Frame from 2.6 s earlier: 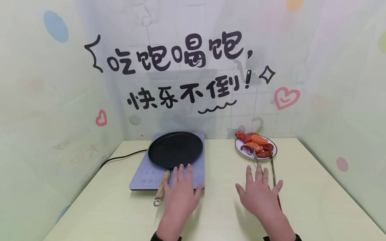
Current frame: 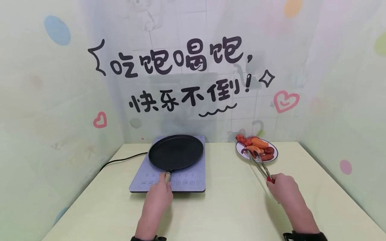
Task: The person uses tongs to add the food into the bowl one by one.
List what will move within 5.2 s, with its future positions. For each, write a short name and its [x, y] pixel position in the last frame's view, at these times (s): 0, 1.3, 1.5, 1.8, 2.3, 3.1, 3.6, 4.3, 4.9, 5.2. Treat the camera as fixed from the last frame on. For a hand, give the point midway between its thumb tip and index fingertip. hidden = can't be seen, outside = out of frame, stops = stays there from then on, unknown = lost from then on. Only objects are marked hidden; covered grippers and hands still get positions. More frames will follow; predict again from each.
metal tongs with red handles: [265, 172] [265, 172] [264, 171] [264, 171] [263, 169] [254, 167] [246, 168] [239, 168] [231, 168] [223, 169]
purple octopus tentacle: [247, 152] [245, 150] [245, 150] [245, 149] [243, 144] [233, 140] [226, 141] [218, 140] [209, 141] [202, 142]
right hand: [262, 183] [260, 179] [260, 180] [260, 179] [259, 174] [251, 172] [243, 172] [236, 173] [227, 174] [220, 176]

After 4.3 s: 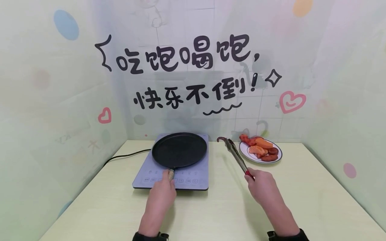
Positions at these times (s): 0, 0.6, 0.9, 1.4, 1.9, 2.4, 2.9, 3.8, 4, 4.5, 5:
metal tongs with red handles: [244, 167] [235, 167] [227, 168] [218, 171] [216, 172] [217, 172] [223, 171] [231, 169] [236, 169] [249, 167] [254, 165]
purple octopus tentacle: [223, 139] [213, 139] [206, 140] [197, 143] [195, 145] [197, 147] stops
right hand: [240, 172] [231, 174] [224, 175] [214, 179] [212, 180] [213, 179] [218, 177] [228, 176] [232, 175] [245, 172] [250, 171]

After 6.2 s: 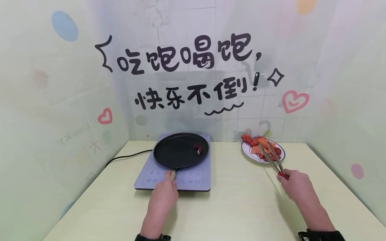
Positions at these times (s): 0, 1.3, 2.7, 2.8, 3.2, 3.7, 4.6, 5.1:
metal tongs with red handles: [278, 168] [279, 170] [277, 170] [275, 170] [273, 172] [270, 167] [276, 162] [268, 165]

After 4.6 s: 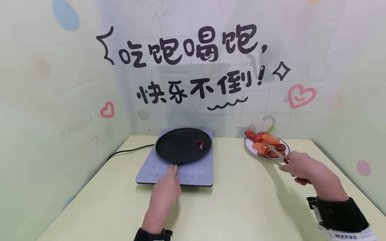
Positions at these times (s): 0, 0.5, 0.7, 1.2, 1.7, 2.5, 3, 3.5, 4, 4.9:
metal tongs with red handles: [281, 158] [273, 161] [270, 162] [270, 163] [267, 162] [249, 161] [237, 163] [217, 163] [214, 165] [209, 168]
striped orange shrimp: [259, 147] [258, 148] [257, 148] [256, 147] [250, 145] [229, 141] [214, 141] [193, 141] [189, 145] [186, 152]

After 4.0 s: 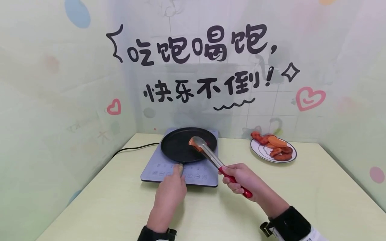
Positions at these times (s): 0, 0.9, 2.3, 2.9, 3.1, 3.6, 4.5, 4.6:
metal tongs with red handles: [220, 165] [215, 168] [236, 165] [253, 163] [258, 162] [277, 160] [283, 163] [283, 163]
striped orange shrimp: [195, 144] [192, 151] stops
right hand: [214, 172] [212, 172] [231, 171] [246, 168] [252, 166] [269, 161] [274, 163] [274, 163]

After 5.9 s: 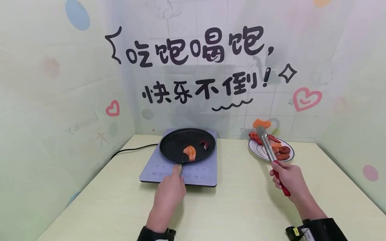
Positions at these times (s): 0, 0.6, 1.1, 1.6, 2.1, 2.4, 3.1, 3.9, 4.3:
metal tongs with red handles: [273, 157] [259, 152] [252, 156] [239, 161] [227, 161] [227, 159] [221, 155] [220, 154] [233, 152]
orange salmon slice: [262, 124] [236, 116] [228, 125] [213, 131] [201, 136] [203, 135] [199, 135] [197, 140] [197, 140]
right hand: [265, 163] [256, 160] [249, 163] [237, 167] [225, 168] [224, 165] [219, 161] [217, 159] [228, 158]

